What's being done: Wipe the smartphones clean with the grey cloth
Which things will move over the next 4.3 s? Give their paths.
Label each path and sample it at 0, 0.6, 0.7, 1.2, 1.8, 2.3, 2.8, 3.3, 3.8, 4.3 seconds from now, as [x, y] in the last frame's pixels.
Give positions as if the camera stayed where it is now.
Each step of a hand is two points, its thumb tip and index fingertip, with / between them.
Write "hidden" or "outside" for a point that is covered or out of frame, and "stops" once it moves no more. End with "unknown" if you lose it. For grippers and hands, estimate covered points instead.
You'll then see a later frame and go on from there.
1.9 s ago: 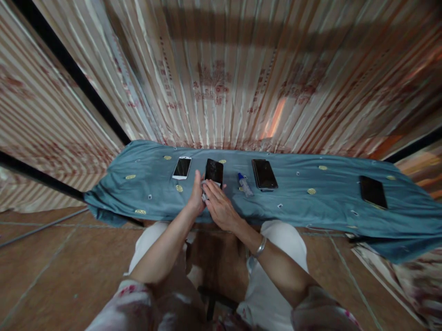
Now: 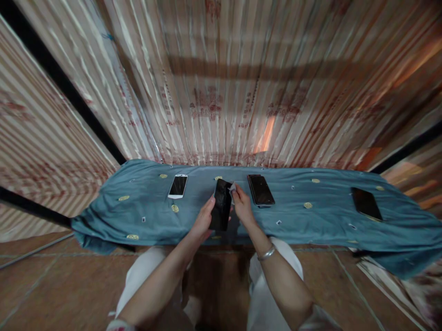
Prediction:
black smartphone: [221, 205] [204, 191] [200, 190] [201, 193] [205, 191] [215, 209] [220, 211] [217, 200] [209, 191] [208, 192]
grey cloth: [232, 191] [214, 209] [211, 211] [206, 211] [202, 214] [212, 198] [220, 191] [224, 189] [215, 201] [212, 204]
left hand: [217, 198]/[220, 191] [196, 186]/[207, 183] [192, 186]/[204, 182] [189, 187]/[207, 184] [192, 187]/[209, 185] [207, 194]/[220, 191] [220, 200]/[220, 192] [215, 194]/[217, 185] [203, 187]/[205, 181] [203, 188]/[205, 185]
right hand: [232, 191]/[229, 184] [215, 204]/[210, 194] [215, 208]/[207, 196] [211, 211]/[203, 204] [206, 216]/[196, 204] [217, 201]/[209, 188] [225, 192]/[220, 179] [223, 189]/[221, 182] [215, 198]/[210, 198] [215, 205]/[217, 194]

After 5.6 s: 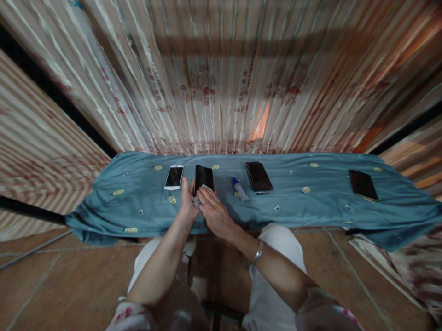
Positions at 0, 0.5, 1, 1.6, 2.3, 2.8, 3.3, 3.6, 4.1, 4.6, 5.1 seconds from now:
black smartphone: [204, 181] [198, 180] [219, 183] [259, 179] stops
grey cloth: [199, 199] [210, 204] [231, 212] [270, 210] [273, 207] [271, 200] [279, 198] [284, 197] [252, 192] [220, 197] [203, 195]
left hand: [186, 178]/[203, 175] [182, 175]/[196, 167] [207, 177]/[219, 177] [231, 180]/[239, 181] [253, 193]/[256, 193] [259, 192]/[256, 189] [260, 192]/[256, 186] [254, 193]/[250, 185] [223, 193]/[221, 188] [222, 194]/[223, 192] [204, 194]/[206, 191]
right hand: [201, 206]/[195, 191] [215, 204]/[205, 196] [230, 198]/[227, 200] [265, 195]/[268, 199] [270, 193]/[270, 197] [271, 190]/[269, 188] unknown

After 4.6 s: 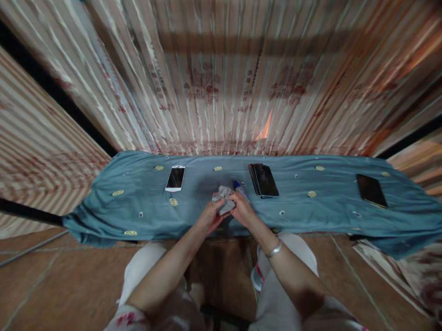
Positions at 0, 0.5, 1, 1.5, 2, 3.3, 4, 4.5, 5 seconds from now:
grey cloth: [224, 200] [206, 197] [202, 196] [204, 197] [206, 197] [206, 199] [215, 197] [217, 193] [217, 193]
small clear spray bottle with blue top: [240, 189] [239, 190] [238, 190] [236, 199] [229, 204] [230, 194] [240, 191] stops
left hand: [226, 197]/[227, 195] [207, 196]/[210, 193] [203, 197]/[206, 198] [205, 199]/[206, 194] [204, 196]/[207, 191] [195, 191]/[205, 189] [205, 189]/[213, 187] [185, 185]/[169, 172] [180, 182]/[172, 172]
right hand: [227, 198]/[220, 189] [229, 190]/[228, 180] [235, 192]/[234, 190] [234, 192]/[222, 189] [226, 196]/[216, 188] [225, 196]/[226, 180] [222, 188]/[218, 188] [228, 185]/[222, 184] [226, 185]/[220, 184]

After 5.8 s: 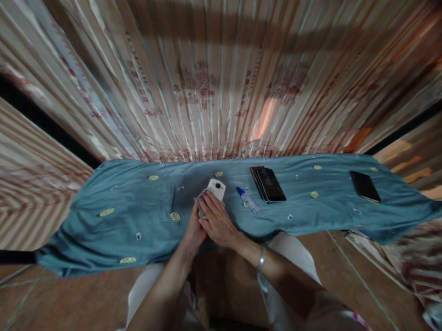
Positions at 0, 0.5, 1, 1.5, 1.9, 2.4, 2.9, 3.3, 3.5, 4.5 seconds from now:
grey cloth: [202, 200] [209, 189] [202, 209] [219, 188] [203, 207] [202, 207] [201, 208] [207, 201] [208, 198] [218, 188]
white smartphone: [212, 196] [209, 209] [200, 198] [217, 208] [208, 200] [214, 205] [202, 197] [213, 200] [215, 201] [215, 208]
left hand: [198, 200]/[211, 194] [202, 202]/[209, 199] [191, 198]/[205, 196] [207, 202]/[220, 198] [192, 201]/[214, 200] [204, 201]/[212, 196] [192, 200]/[207, 196] [201, 203]/[212, 197] [206, 203]/[215, 197] [212, 204]/[215, 194]
right hand: [201, 218]/[198, 200] [206, 208]/[207, 186] [195, 247]/[195, 213] [214, 207]/[214, 186] [196, 244]/[196, 214] unknown

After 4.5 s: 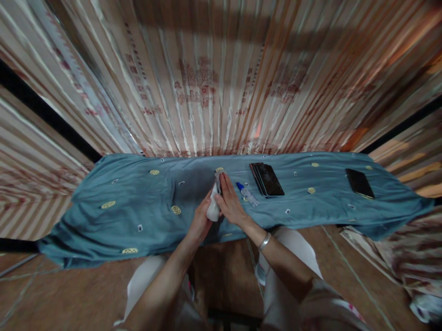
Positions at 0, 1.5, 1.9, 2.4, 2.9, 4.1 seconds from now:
grey cloth: [218, 182] [223, 194] [233, 196] [231, 197] [213, 196] [211, 191]
white smartphone: [215, 200] [218, 192] [219, 193] [211, 199] [215, 198] [208, 207]
left hand: [212, 197]/[215, 188] [211, 196]/[216, 187] [206, 191]/[205, 185] [201, 191]/[216, 188] [201, 194]/[216, 189] [195, 194]/[209, 187]
right hand: [216, 196]/[221, 175] [219, 196]/[215, 186] [225, 197]/[222, 194] [234, 187]/[229, 187] [205, 223]/[205, 198] [202, 213]/[201, 190]

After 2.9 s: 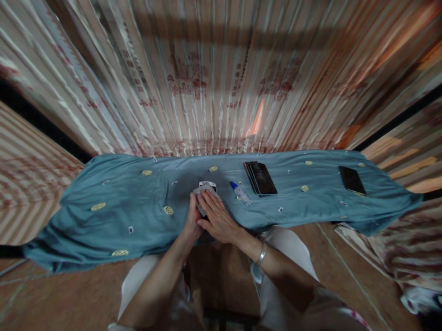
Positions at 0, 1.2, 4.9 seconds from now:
white smartphone: [207, 198] [201, 207] [201, 222]
left hand: [193, 194]/[209, 189] [187, 194]/[201, 187] [194, 202]/[202, 197]
right hand: [196, 223]/[197, 198] [193, 213]/[192, 190] [198, 212]/[193, 193]

